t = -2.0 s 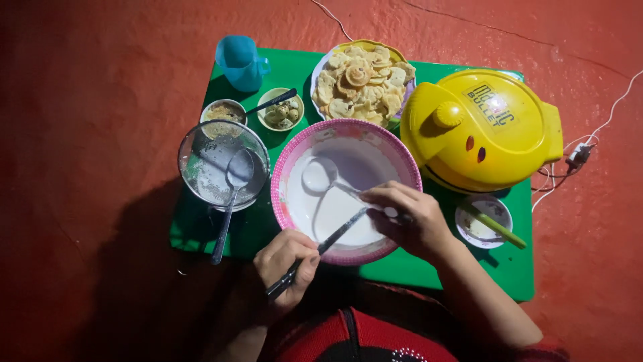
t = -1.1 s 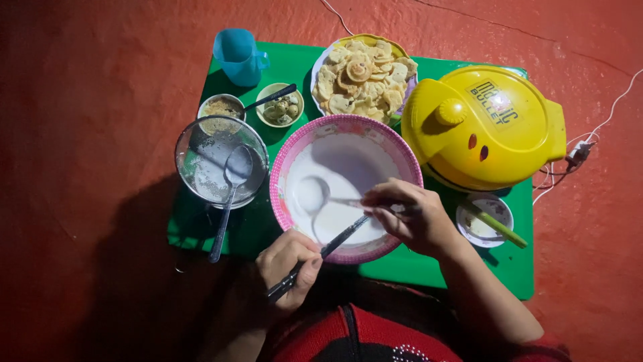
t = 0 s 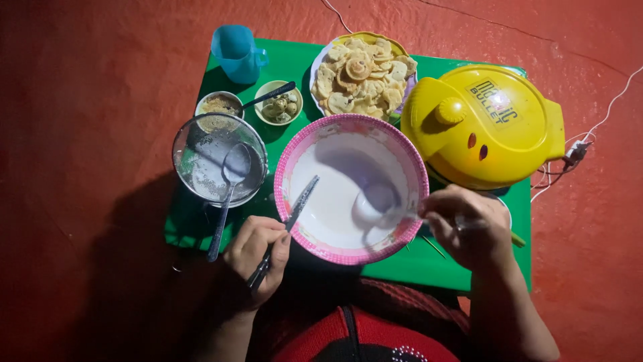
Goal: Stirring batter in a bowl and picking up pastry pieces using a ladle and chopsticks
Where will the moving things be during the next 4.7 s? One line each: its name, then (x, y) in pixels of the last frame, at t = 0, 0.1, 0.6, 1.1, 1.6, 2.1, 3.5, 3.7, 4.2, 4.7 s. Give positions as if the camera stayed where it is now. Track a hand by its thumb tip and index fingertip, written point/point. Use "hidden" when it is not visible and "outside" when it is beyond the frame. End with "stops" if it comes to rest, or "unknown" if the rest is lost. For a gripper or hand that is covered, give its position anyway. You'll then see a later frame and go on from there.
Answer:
dark ladle: (400, 212) (382, 231) (365, 208) (355, 207) (392, 224) (372, 175) (416, 145) (372, 185) (392, 226) (392, 227)
pair of black chopsticks: (284, 231) (282, 231) (302, 258) (283, 236) (293, 243) (305, 249) (303, 248) (293, 245) stops
left hand: (284, 234)/(282, 241) (280, 233)/(279, 241) (303, 256)/(298, 265) (284, 235)/(282, 242) (289, 244)/(289, 251) (302, 254)/(302, 260) (303, 256)/(299, 253) (290, 248)/(290, 246) (290, 246)/(290, 248) (292, 250)/(292, 253)
right hand: (425, 210)/(422, 209) (413, 229)/(408, 222) (404, 220)/(397, 213) (385, 226)/(378, 218) (429, 219)/(426, 209) (385, 203)/(380, 194) (572, 286)/(551, 252) (419, 218)/(406, 210) (411, 242)/(412, 224) (410, 239)/(408, 230)

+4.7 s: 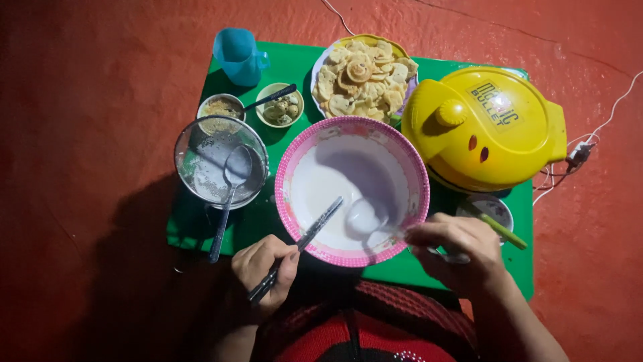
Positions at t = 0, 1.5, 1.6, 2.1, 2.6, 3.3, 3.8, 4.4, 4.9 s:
dark ladle: (392, 230) (382, 206) (378, 187) (349, 215) (392, 236) (370, 183) (381, 185) (387, 185) (397, 202)
pair of black chopsticks: (296, 249) (290, 241) (298, 247) (313, 261) (288, 238) (298, 242) (304, 248) (319, 260) (315, 259)
left hand: (292, 252)/(292, 255) (289, 246)/(289, 247) (295, 252)/(295, 254) (311, 266)/(312, 264) (286, 243)/(286, 243) (295, 249)/(295, 249) (300, 255)/(300, 259) (315, 268)/(315, 268) (312, 267)/(312, 267)
right hand: (410, 242)/(408, 232) (412, 214)/(410, 207) (400, 202)/(400, 197) (378, 220)/(372, 208) (414, 240)/(409, 226) (394, 206)/(385, 197) (402, 202)/(400, 194) (414, 201)/(405, 192) (426, 206)/(422, 199)

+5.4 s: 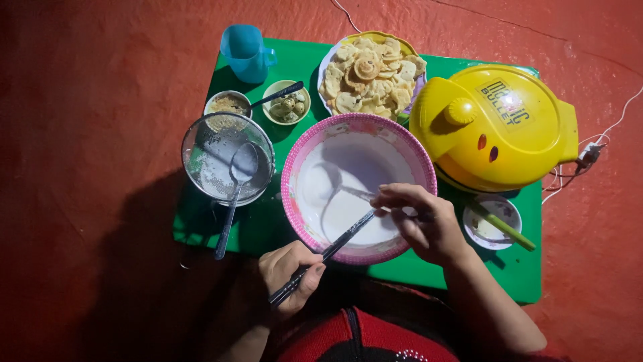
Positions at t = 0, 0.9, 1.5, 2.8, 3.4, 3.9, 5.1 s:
dark ladle: (354, 192) (410, 172) (479, 164) (406, 189) (407, 202) (397, 191) (392, 179)
pair of black chopsticks: (323, 256) (324, 258) (323, 261) (304, 234) (298, 247) (298, 240) (310, 254)
left hand: (320, 266)/(319, 265) (322, 266)/(320, 263) (319, 268)/(319, 261) (302, 242)/(300, 243) (297, 246)/(296, 253) (298, 241)/(295, 244) (308, 259)/(309, 261)
right hand: (396, 212)/(385, 191) (502, 228)/(492, 190) (632, 298)/(600, 246) (428, 210)/(433, 185) (422, 226)/(423, 213) (418, 214)/(417, 204) (416, 202)/(410, 192)

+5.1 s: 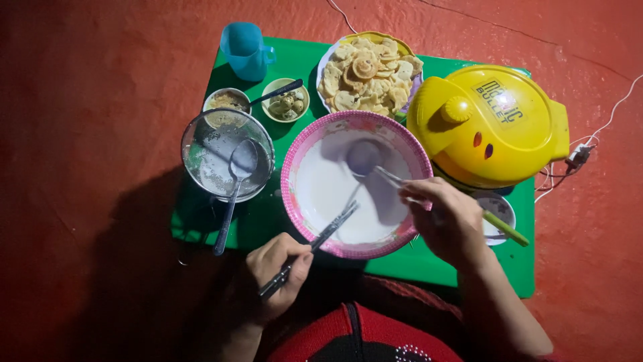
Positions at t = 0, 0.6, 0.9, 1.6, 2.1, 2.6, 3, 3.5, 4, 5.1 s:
dark ladle: (388, 176) (401, 190) (364, 180) (413, 157) (442, 135) (393, 194) (401, 183) (383, 187) (378, 215) (391, 185)
pair of black chopsticks: (308, 249) (323, 257) (326, 255) (327, 256) (327, 254) (295, 242) (294, 231) (296, 229) (327, 242) (303, 242)
left hand: (306, 254)/(307, 256) (319, 265)/(320, 263) (322, 266)/(321, 260) (322, 266)/(321, 260) (321, 266)/(320, 258) (295, 250)/(296, 245) (297, 237)/(295, 234) (300, 236)/(295, 234) (336, 255)/(329, 251) (302, 245)/(301, 243)
right hand: (412, 199)/(406, 188) (449, 198)/(442, 182) (416, 197)/(398, 182) (468, 183)/(459, 173) (542, 240)/(551, 231) (443, 205)/(434, 205) (431, 203)/(429, 196) (409, 220)/(407, 202) (368, 263)/(368, 244) (401, 209)/(399, 204)

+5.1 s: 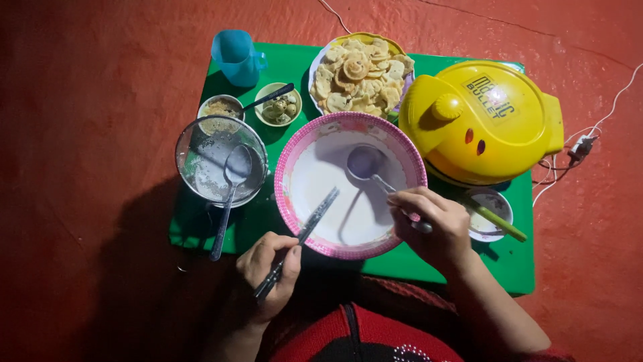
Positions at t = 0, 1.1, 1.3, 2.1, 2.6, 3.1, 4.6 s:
dark ladle: (383, 184) (386, 182) (371, 201) (372, 201) (371, 180) (380, 196) (373, 181)
pair of black chopsticks: (296, 243) (293, 256) (303, 246) (298, 243) (281, 235) (285, 252) (308, 246)
left hand: (296, 246)/(295, 244) (295, 252)/(294, 247) (310, 239)/(306, 240) (313, 227)/(307, 237) (286, 224)/(282, 239) (302, 234)/(294, 248) (320, 244)/(317, 245)
right hand: (394, 207)/(391, 203) (401, 202)/(395, 199) (389, 221)/(387, 215) (391, 229)/(385, 224) (385, 214)/(382, 207) (397, 220)/(394, 213) (388, 215)/(382, 210)

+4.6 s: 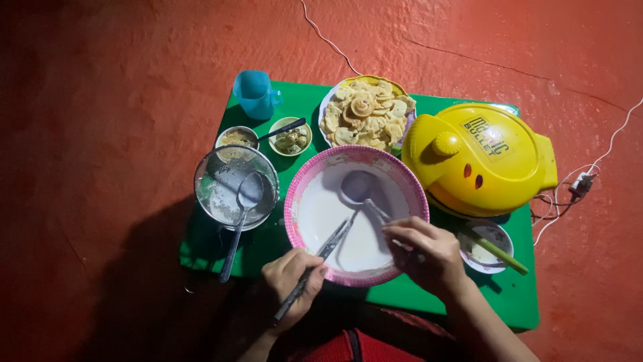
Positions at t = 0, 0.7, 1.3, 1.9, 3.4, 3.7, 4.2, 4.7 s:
dark ladle: (376, 209) (358, 217) (350, 227) (376, 243) (392, 236) (352, 222) (394, 239) (372, 209)
pair of black chopsticks: (312, 269) (319, 276) (323, 284) (294, 261) (320, 283) stops
left hand: (324, 268)/(322, 269) (331, 275)/(330, 274) (332, 281)/(333, 283) (303, 255)/(300, 257) (326, 286)/(327, 285) (327, 286)/(329, 284) (327, 289)/(327, 288) (327, 289)/(326, 290)
right hand: (389, 241)/(384, 236) (380, 254)/(370, 249) (372, 260)/(367, 252) (405, 260)/(402, 250) (423, 248)/(416, 244) (380, 245)/(374, 238) (423, 252)/(417, 242) (392, 237)/(388, 230)

